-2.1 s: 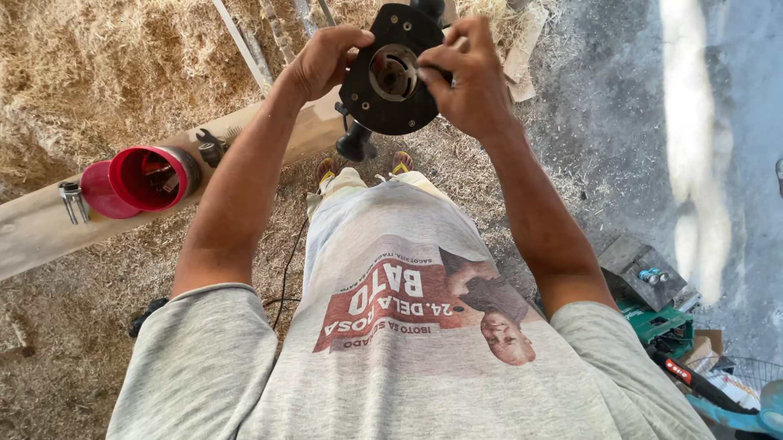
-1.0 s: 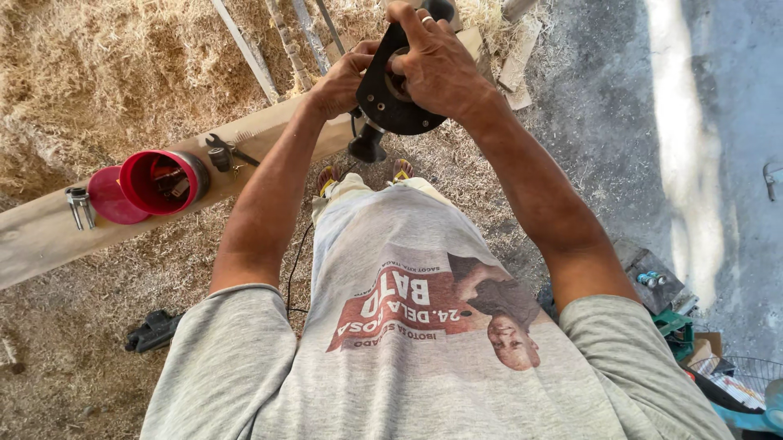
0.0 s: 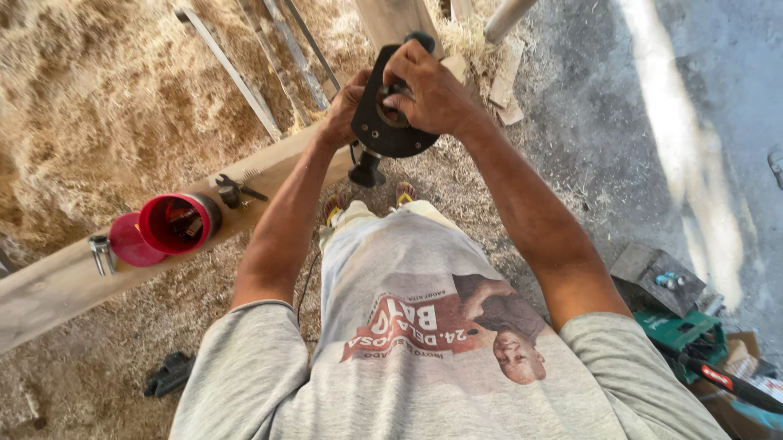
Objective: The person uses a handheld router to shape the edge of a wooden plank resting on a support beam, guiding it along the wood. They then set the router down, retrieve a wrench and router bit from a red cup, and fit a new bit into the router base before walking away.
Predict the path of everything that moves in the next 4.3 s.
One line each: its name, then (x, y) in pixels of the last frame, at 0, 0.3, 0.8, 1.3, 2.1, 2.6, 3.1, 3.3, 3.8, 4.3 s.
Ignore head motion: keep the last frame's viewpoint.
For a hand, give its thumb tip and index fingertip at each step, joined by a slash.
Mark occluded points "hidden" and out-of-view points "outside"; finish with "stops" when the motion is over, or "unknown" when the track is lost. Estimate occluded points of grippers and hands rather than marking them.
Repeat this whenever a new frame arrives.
handheld router with black base: (391, 110) (392, 110) (384, 111) (385, 113) (377, 101) stops
small metal router bit: hidden hidden hidden hidden (379, 82) (414, 104) (470, 158) (474, 191) (538, 224) (706, 277)
left hand: (393, 115)/(395, 99) (392, 115)/(396, 98) (386, 115)/(389, 101) (384, 114)/(387, 99) (381, 97)/(366, 79) (409, 115)/(400, 105) (459, 168)/(462, 155) (462, 194)/(466, 190) (524, 210)/(525, 212) (692, 253)/(688, 259)
right hand: (389, 105)/(392, 83) (386, 101)/(394, 80) (392, 83)/(387, 73) (386, 82)/(384, 73) (393, 89)/(383, 67) (419, 116)/(418, 90) (473, 167)/(477, 159) (475, 202)/(478, 192) (549, 242)/(552, 226) (710, 286)/(721, 281)

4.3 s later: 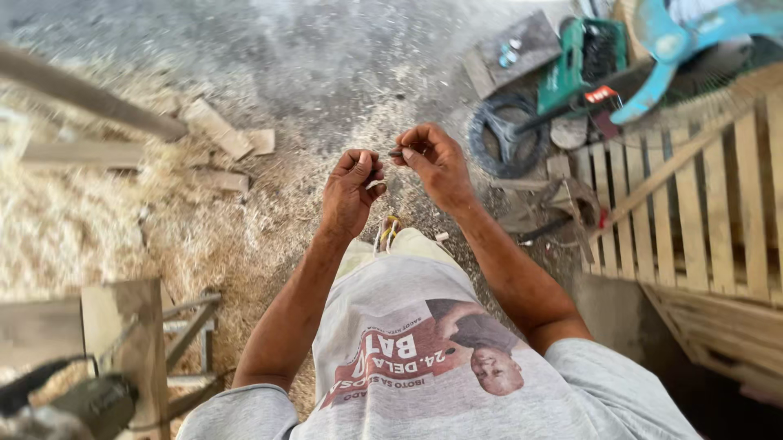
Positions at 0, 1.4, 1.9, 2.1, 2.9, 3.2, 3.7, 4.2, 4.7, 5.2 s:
small metal router bit: (395, 154) outside outside outside outside outside hidden outside outside outside
left hand: (363, 155)/(371, 157) outside outside outside outside outside unknown
right hand: (409, 152)/(405, 141) outside outside outside unknown

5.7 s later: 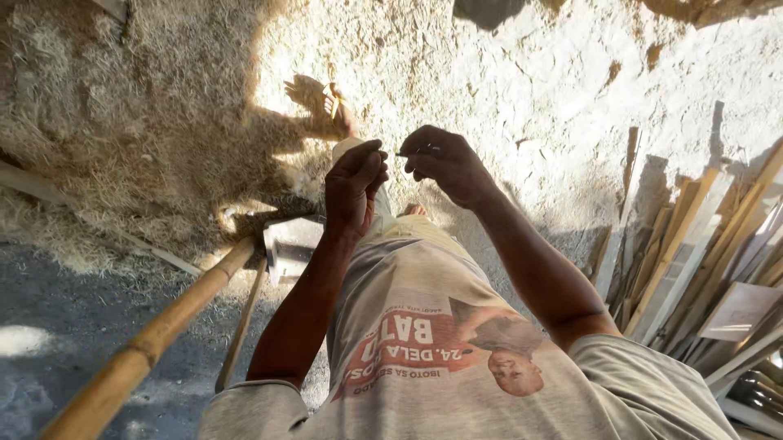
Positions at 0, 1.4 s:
small metal router bit: (401, 155) outside
left hand: (373, 157)/(374, 145) outside
right hand: (412, 158)/(406, 152) outside

